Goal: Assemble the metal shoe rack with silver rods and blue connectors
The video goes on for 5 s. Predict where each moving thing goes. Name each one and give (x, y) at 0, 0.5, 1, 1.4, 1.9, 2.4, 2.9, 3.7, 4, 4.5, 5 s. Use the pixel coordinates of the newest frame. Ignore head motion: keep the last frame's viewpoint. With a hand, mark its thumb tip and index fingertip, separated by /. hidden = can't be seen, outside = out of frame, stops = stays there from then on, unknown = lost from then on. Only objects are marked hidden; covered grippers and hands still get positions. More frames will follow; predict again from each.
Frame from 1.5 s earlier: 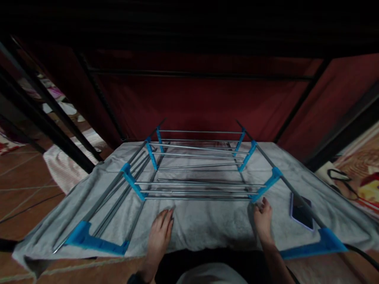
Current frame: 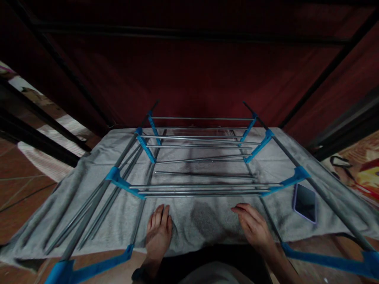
silver metal rod: (205, 175) (205, 175) (201, 167) (187, 157) (184, 166) (195, 238) (199, 220) (202, 221) (202, 222) (194, 205) (199, 201)
right hand: (242, 216)/(231, 211) (198, 171)/(197, 175) (190, 173)/(189, 173) (186, 164)/(180, 164) (188, 173)/(182, 171) (158, 267)/(147, 251) (190, 230)/(185, 226) (214, 222)/(205, 215) (214, 221)/(206, 214) (207, 211)/(201, 203) (219, 220)/(212, 206)

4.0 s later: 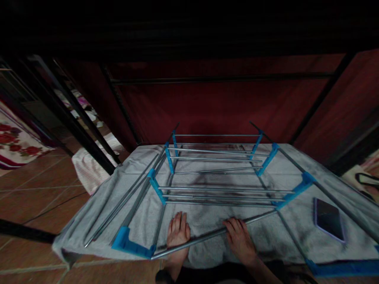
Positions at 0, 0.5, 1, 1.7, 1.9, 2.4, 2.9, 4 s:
silver metal rod: (218, 233) (210, 214) (215, 211) stops
silver metal rod: (218, 152) (218, 152) (218, 152) (218, 152) (213, 148) (209, 149) stops
left hand: (183, 226)/(185, 214) (182, 261)/(186, 244) (202, 225)/(206, 219) (256, 155)/(260, 152) (263, 155)/(265, 152) (263, 153)/(266, 152) (267, 150)/(267, 150) (268, 150)/(265, 152)
right hand: (230, 233)/(222, 224) (223, 220)/(217, 212) (236, 229)/(228, 214) (323, 149)/(318, 150) (295, 147)/(291, 146) (271, 143)/(267, 146) stops

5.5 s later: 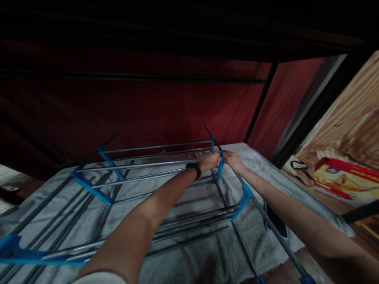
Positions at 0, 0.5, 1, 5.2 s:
metal shoe rack frame with blue connectors: (169, 197) (166, 202) (165, 204) (165, 196)
silver metal rod: (153, 165) (161, 166) stops
left hand: (221, 161)/(219, 163) (222, 161)/(220, 161) (205, 166)/(210, 161) (99, 173)/(96, 177)

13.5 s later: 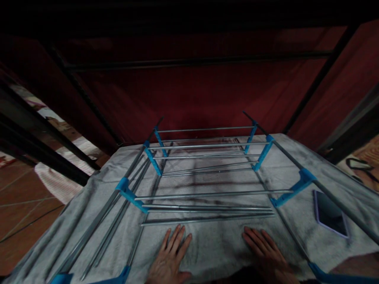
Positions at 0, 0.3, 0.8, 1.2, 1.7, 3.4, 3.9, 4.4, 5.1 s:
left hand: (188, 278)/(192, 238) (185, 269)/(191, 237) (184, 267)/(192, 235) (182, 265)/(192, 233) (178, 256)/(192, 231) (194, 251)/(194, 228) (210, 231)/(211, 221) (195, 197)/(196, 194) (177, 189)/(176, 179)

